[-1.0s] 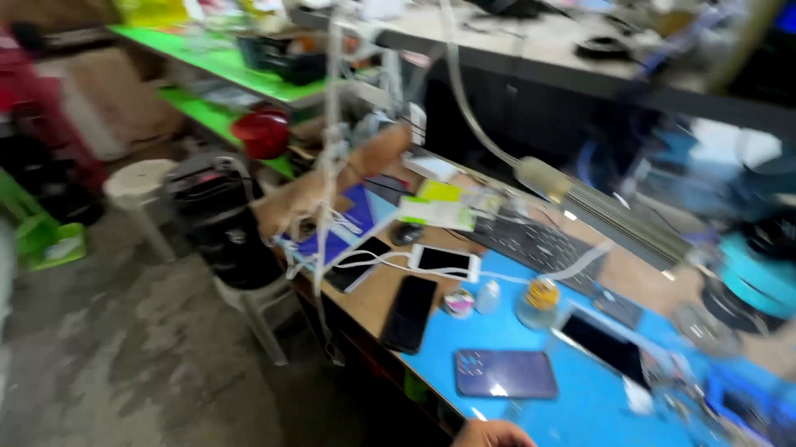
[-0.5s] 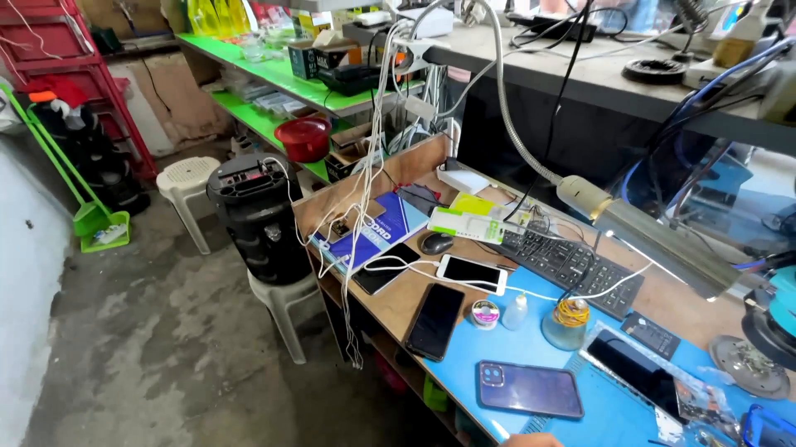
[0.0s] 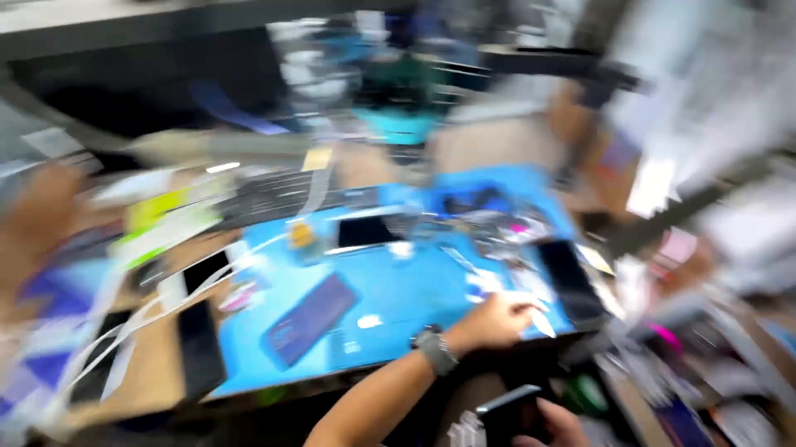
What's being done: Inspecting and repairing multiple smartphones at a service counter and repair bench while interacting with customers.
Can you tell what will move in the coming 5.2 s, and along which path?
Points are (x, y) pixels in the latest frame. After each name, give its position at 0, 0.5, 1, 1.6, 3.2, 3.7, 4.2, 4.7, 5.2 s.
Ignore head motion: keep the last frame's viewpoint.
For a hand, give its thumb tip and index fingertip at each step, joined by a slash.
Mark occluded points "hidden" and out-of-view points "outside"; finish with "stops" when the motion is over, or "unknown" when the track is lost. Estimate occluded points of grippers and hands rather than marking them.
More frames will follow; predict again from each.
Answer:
black smartphone with silver edge: (510, 416) outside (605, 417) (609, 386) hidden hidden (415, 375) (377, 382) (402, 372)
white charging cable: hidden (700, 237) (637, 300) (693, 311) (588, 303) (564, 305) (542, 307) (522, 308) hidden
left hand: (531, 313)/(545, 315) (670, 244)/(662, 249) (589, 328)/(592, 333) (626, 342)/(623, 353) (570, 316)/(519, 295) (211, 330)/(176, 321) (265, 373)/(265, 356) (341, 363)/(350, 355) (360, 357)/(360, 363)
right hand: (511, 441)/(518, 420) outside/(588, 445) (606, 418)/(604, 410) (613, 400)/(614, 379) unknown

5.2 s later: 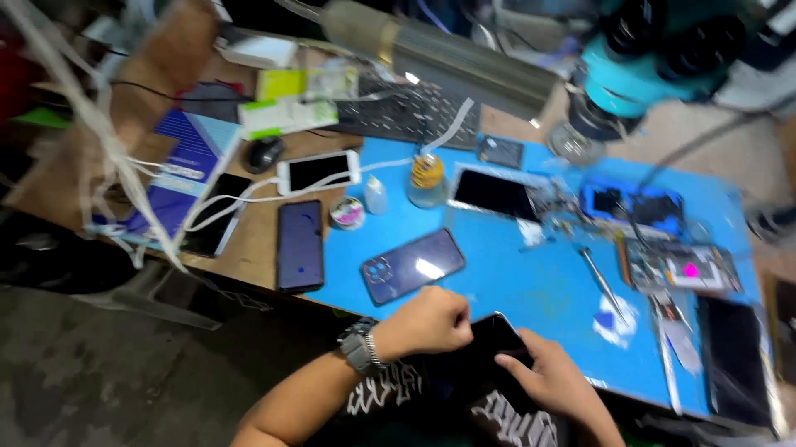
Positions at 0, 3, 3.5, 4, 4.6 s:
black smartphone with silver edge: (489, 351) hidden hidden hidden (473, 298)
left hand: (459, 323)/(456, 329) (405, 291)/(396, 287) (411, 294)/(409, 273) (424, 315)/(431, 297) (453, 302)/(457, 286)

